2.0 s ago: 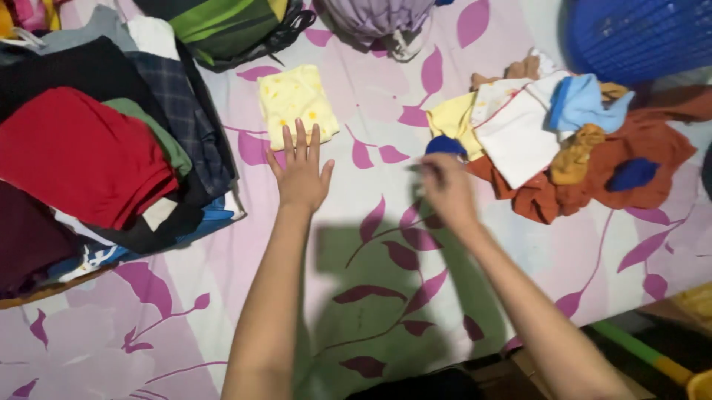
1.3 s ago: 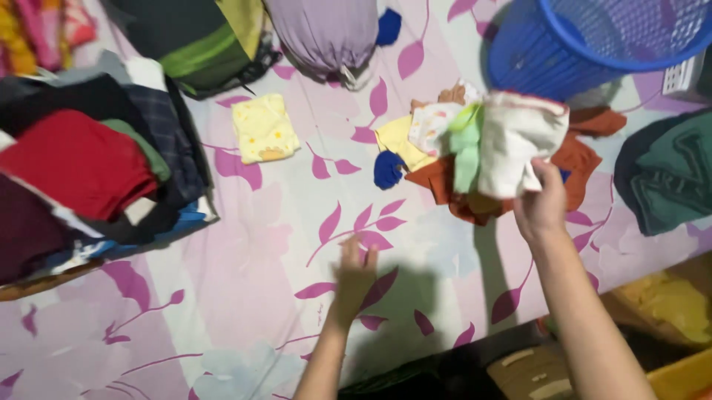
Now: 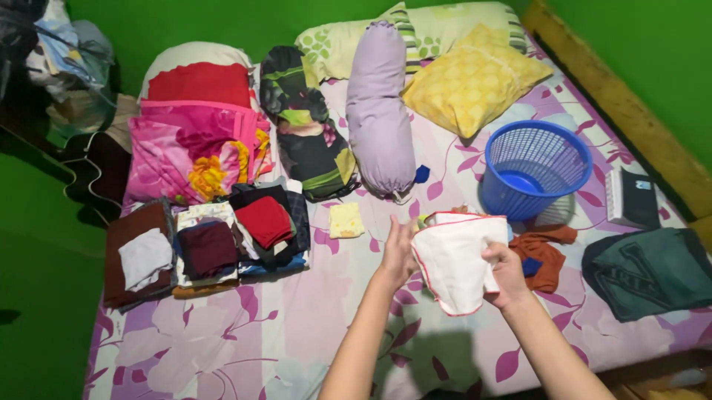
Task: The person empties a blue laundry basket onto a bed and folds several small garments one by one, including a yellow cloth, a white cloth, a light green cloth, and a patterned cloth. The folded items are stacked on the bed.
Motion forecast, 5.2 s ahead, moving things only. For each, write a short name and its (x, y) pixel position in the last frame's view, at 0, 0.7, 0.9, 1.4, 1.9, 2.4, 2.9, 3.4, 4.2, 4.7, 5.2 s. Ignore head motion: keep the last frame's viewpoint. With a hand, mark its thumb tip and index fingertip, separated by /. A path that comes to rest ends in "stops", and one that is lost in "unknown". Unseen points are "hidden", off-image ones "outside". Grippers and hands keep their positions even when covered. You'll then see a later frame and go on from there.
white cloth with red trim: (458, 260) (404, 260) (406, 275) (392, 275) (414, 246) (390, 274) (399, 277) (397, 289) (349, 231) (355, 224) (346, 223)
left hand: (394, 219)/(418, 228) (404, 271)/(405, 257) (376, 272)/(377, 260) (380, 258)/(383, 259) (345, 261)/(355, 267) (319, 267)/(364, 249) (364, 275)/(389, 262) (371, 272)/(398, 271) (343, 235)/(343, 233) (357, 239)/(342, 220) (404, 271)/(393, 251)
right hand: (486, 252)/(458, 232) (408, 272)/(409, 264) (433, 245)/(430, 243) (401, 252)/(406, 244) (416, 229)/(406, 222) (412, 230)/(401, 230) (414, 242)/(418, 224) (402, 276)/(396, 285) (417, 267)/(413, 267) (456, 285)/(458, 283) (454, 225)/(459, 213)

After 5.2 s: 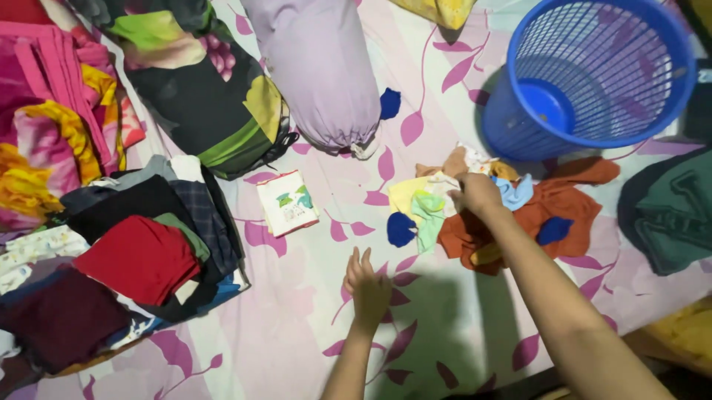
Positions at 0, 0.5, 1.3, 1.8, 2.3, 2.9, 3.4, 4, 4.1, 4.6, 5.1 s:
white patterned baby shorts: (448, 191) (480, 278) outside outside outside outside outside outside outside outside outside
left hand: (385, 278)/(366, 251) (400, 245)/(456, 242) outside/(297, 385) outside outside outside outside outside outside outside outside
right hand: (450, 199)/(456, 177) (505, 326)/(513, 302) outside outside (341, 376)/(343, 381) (421, 320)/(406, 319) (457, 371)/(453, 344) outside outside (446, 392)/(422, 375) outside

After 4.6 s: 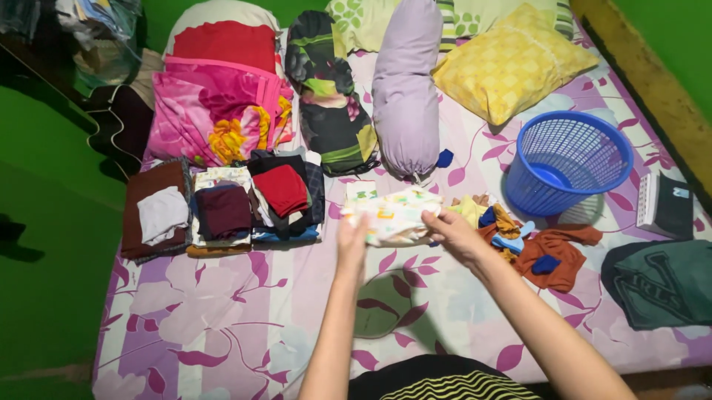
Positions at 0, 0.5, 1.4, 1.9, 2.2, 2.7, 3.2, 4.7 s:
white patterned baby shorts: (393, 217) (393, 233) (410, 220) (407, 213) (402, 204) (400, 210) (399, 207) (407, 221)
left hand: (366, 215)/(364, 202) (356, 202)/(398, 204) (389, 217)/(383, 200) (362, 189)/(359, 185) (353, 180)/(344, 176) (353, 193)/(349, 193) (373, 193)/(372, 176) (386, 200)/(406, 204)
right hand: (425, 213)/(416, 218) (391, 260)/(392, 210) (440, 180)/(440, 181) (442, 190)/(445, 175) (450, 172)/(455, 172) (440, 172)/(441, 163) (440, 185)/(435, 186) (392, 180)/(406, 169)

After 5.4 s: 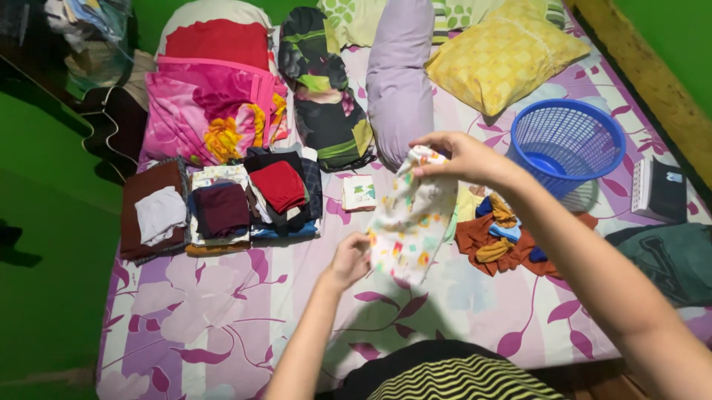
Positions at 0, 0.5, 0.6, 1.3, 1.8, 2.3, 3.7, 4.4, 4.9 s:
white patterned baby shorts: (412, 217) (374, 234) (375, 230) (368, 225) (357, 200) stops
plain yellow baby shorts: (465, 203) (465, 203) (465, 203) (465, 203) (465, 203) (465, 203) (419, 242) (419, 238) (398, 262)
left hand: (360, 245)/(376, 245) (339, 240)/(375, 227) (334, 237)/(370, 226) (363, 227)/(366, 223) (359, 239)/(363, 243) (388, 270)/(392, 275) (390, 219)/(412, 215) (392, 263)/(400, 248) (372, 255)/(375, 242)
right hand: (417, 175)/(409, 148) (368, 259)/(368, 247) (367, 245)/(360, 237) (429, 232)/(427, 234) (488, 245)/(489, 241) (486, 215)/(491, 204) (462, 222)/(454, 213) (412, 229)/(410, 219) (406, 245)/(389, 239)

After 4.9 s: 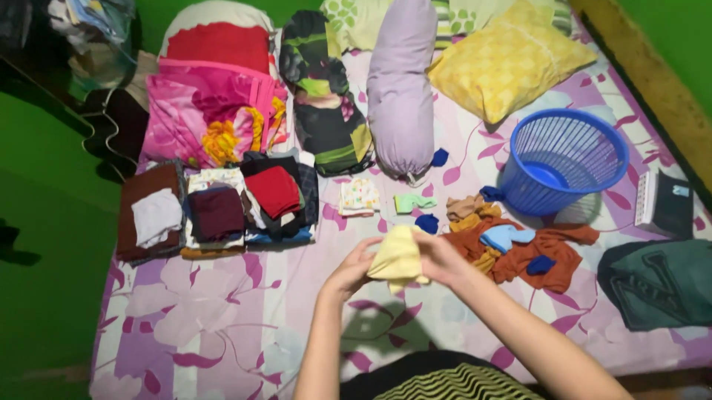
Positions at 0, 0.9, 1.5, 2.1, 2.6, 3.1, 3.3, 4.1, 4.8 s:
plain yellow baby shorts: (398, 258) (393, 229) (340, 229) (375, 268) (394, 239) (364, 254) (381, 264) (370, 247) (368, 242)
left hand: (373, 250)/(375, 237) (357, 246)/(366, 227) (309, 244)/(329, 224) (352, 258)/(361, 251) (366, 269)/(364, 255) (372, 261)/(369, 228) (365, 256)/(385, 242) (312, 260)/(316, 248) (318, 229)/(343, 217)
right hand: (407, 242)/(390, 235) (439, 211)/(434, 204) (427, 234)/(425, 220) (394, 255)/(380, 252) (422, 219)/(413, 217) (398, 278)/(396, 240) (395, 274)/(401, 269) (437, 223)/(427, 224) (390, 273)/(376, 251)

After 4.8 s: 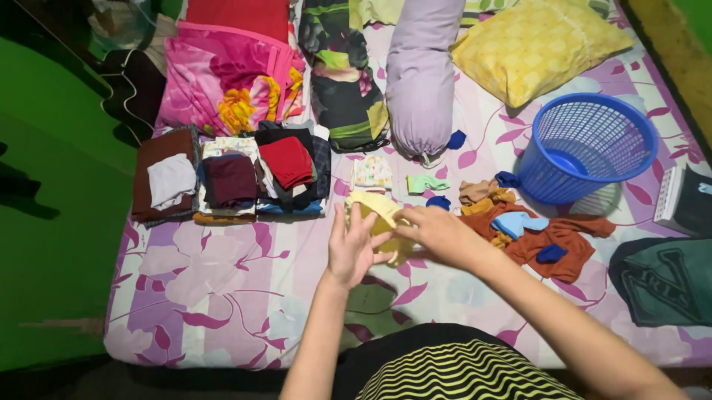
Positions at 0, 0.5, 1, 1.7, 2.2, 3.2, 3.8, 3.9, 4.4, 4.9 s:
plain yellow baby shorts: (384, 226) (404, 230) (392, 198) (410, 197) (411, 199) (406, 191) (407, 210) (406, 214) (408, 223) (384, 195)
left hand: (335, 207)/(360, 199) (368, 208)/(356, 200) (344, 190)/(351, 187) (361, 175)/(353, 162) (367, 171)/(364, 172) (388, 176)/(394, 156) (389, 183)/(401, 179) (389, 186)/(390, 169) (392, 225)/(388, 203) (373, 194)/(356, 189)
right hand: (404, 257)/(392, 234) (446, 195)/(456, 196) (427, 213)/(436, 198) (445, 167)/(458, 165) (434, 171)/(438, 168) (406, 169)/(415, 147) (446, 133)/(424, 135) (435, 177)/(427, 137) (414, 221)/(419, 210) (396, 184)/(391, 182)

